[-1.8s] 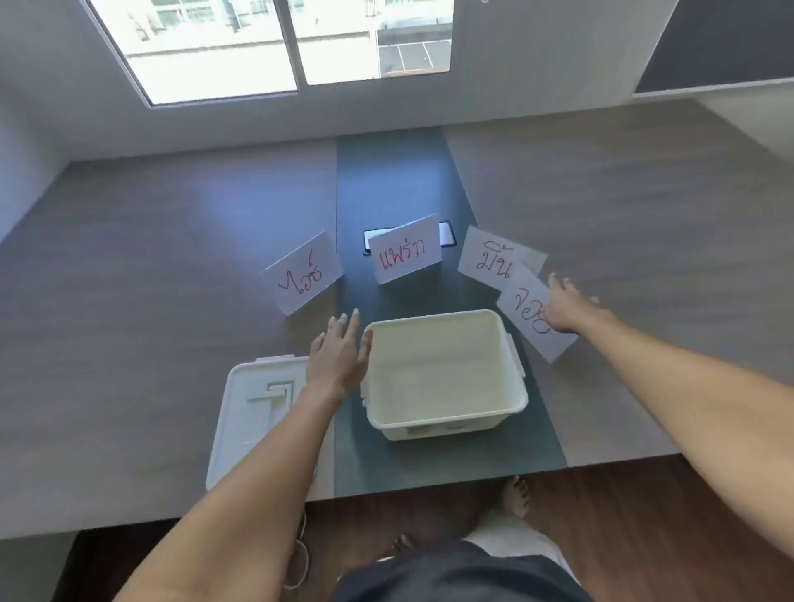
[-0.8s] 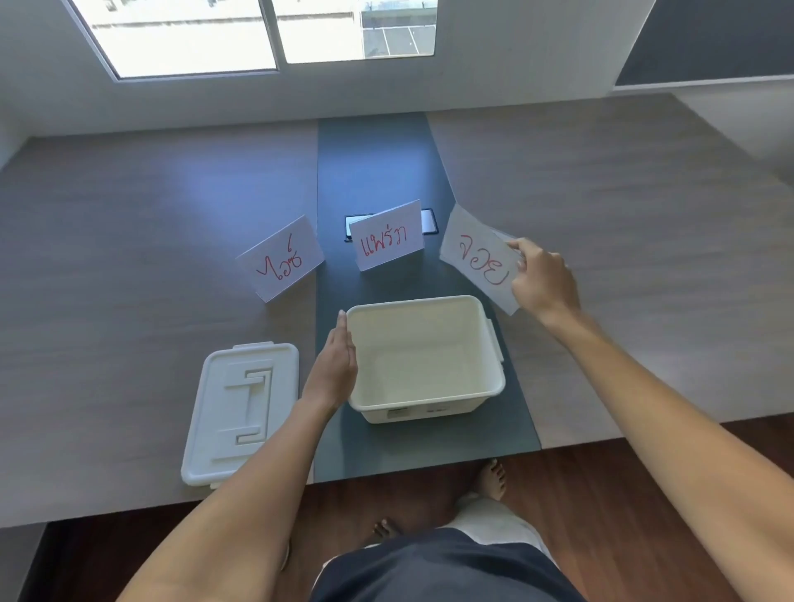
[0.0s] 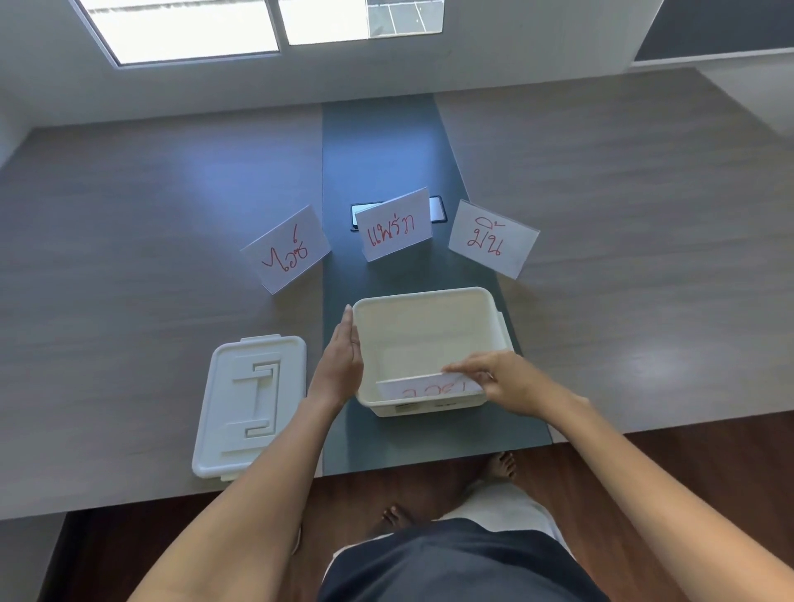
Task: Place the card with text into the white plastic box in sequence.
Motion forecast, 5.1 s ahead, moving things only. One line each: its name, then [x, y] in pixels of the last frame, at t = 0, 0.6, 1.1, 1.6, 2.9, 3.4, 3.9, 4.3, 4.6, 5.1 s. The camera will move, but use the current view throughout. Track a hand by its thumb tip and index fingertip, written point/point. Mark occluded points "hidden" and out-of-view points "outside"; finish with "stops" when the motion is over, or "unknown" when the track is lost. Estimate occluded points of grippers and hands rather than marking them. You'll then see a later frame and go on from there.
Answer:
white card with red Thai text จอย: [429, 386] [429, 409] [429, 409] [429, 409] hidden hidden hidden hidden hidden hidden
white card with red Thai text มิ้น: [493, 240] [493, 240] [488, 236] [488, 236] [429, 393] [439, 393] stops
right hand: [475, 376]/[444, 369] [477, 292]/[455, 287] [498, 232]/[510, 213] [512, 226]/[510, 225] [474, 387]/[454, 384] [436, 276]/[424, 259] [410, 215]/[402, 186] [423, 207]/[412, 208] [434, 200]/[415, 205] [446, 203]/[426, 199]

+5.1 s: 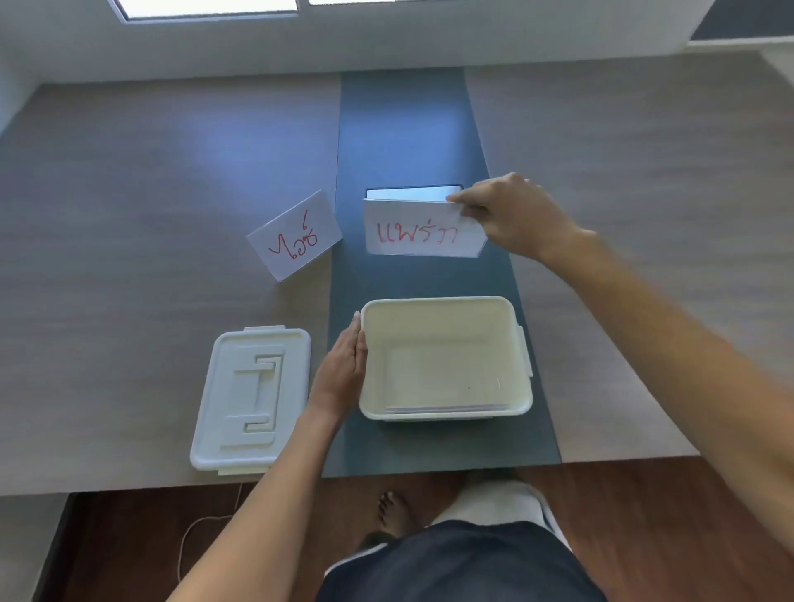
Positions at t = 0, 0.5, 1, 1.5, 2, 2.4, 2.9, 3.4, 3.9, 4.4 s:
white card with red Thai text แพร่วา: [424, 230] [436, 368] [438, 405] [448, 405] [448, 405] [448, 405] [448, 405] [448, 405] hidden hidden
white card with red Thai text ไอซ์: [294, 236] [294, 236] [294, 236] [294, 236] [296, 236] [300, 243] [351, 215] [421, 253] [440, 380] [434, 400]
right hand: [473, 204]/[450, 196] [487, 341]/[457, 334] [496, 398]/[459, 388] [423, 250]/[412, 243] [319, 196]/[316, 189] [320, 210]/[311, 214] [376, 189]/[367, 193] [466, 239]/[458, 229] [478, 364]/[460, 354] [466, 380]/[456, 381]

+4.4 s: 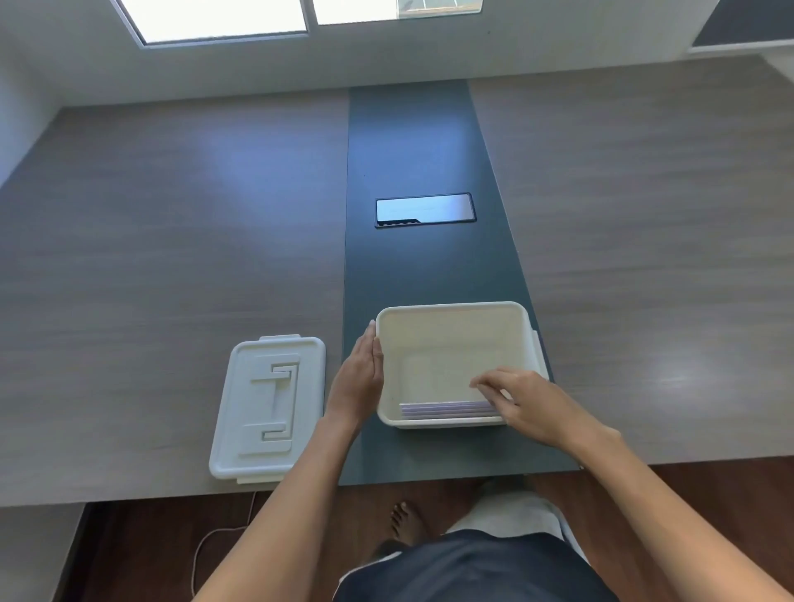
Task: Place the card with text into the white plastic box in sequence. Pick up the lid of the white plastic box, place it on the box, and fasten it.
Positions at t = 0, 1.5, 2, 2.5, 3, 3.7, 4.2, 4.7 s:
white plastic lid with handle: [269, 407] [268, 409] [269, 402] [280, 305] [407, 291] [460, 359] stops
left hand: [379, 337]/[380, 318] [249, 461]/[231, 473] [220, 449]/[232, 451] [215, 350]/[212, 360] [320, 297]/[317, 303] [372, 328]/[374, 322] [377, 337]/[369, 330] [376, 336]/[367, 332]
right hand: [482, 385]/[472, 387] [288, 366]/[286, 338] [276, 341]/[302, 332] [324, 247]/[343, 271] [484, 257]/[481, 264] [546, 348]/[545, 362] [541, 348]/[542, 359] [538, 340]/[535, 352]

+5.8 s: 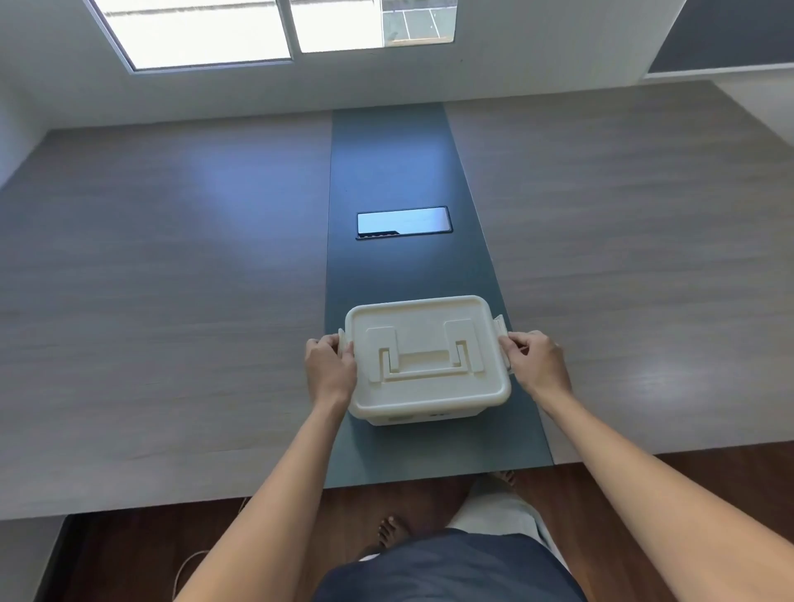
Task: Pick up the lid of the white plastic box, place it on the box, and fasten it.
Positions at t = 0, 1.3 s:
white plastic lid with handle: [427, 355] [413, 290]
white plastic box: [427, 376] [415, 318]
left hand: [348, 336]/[350, 344] [352, 285]/[348, 283]
right hand: [505, 336]/[502, 347] [475, 280]/[487, 269]

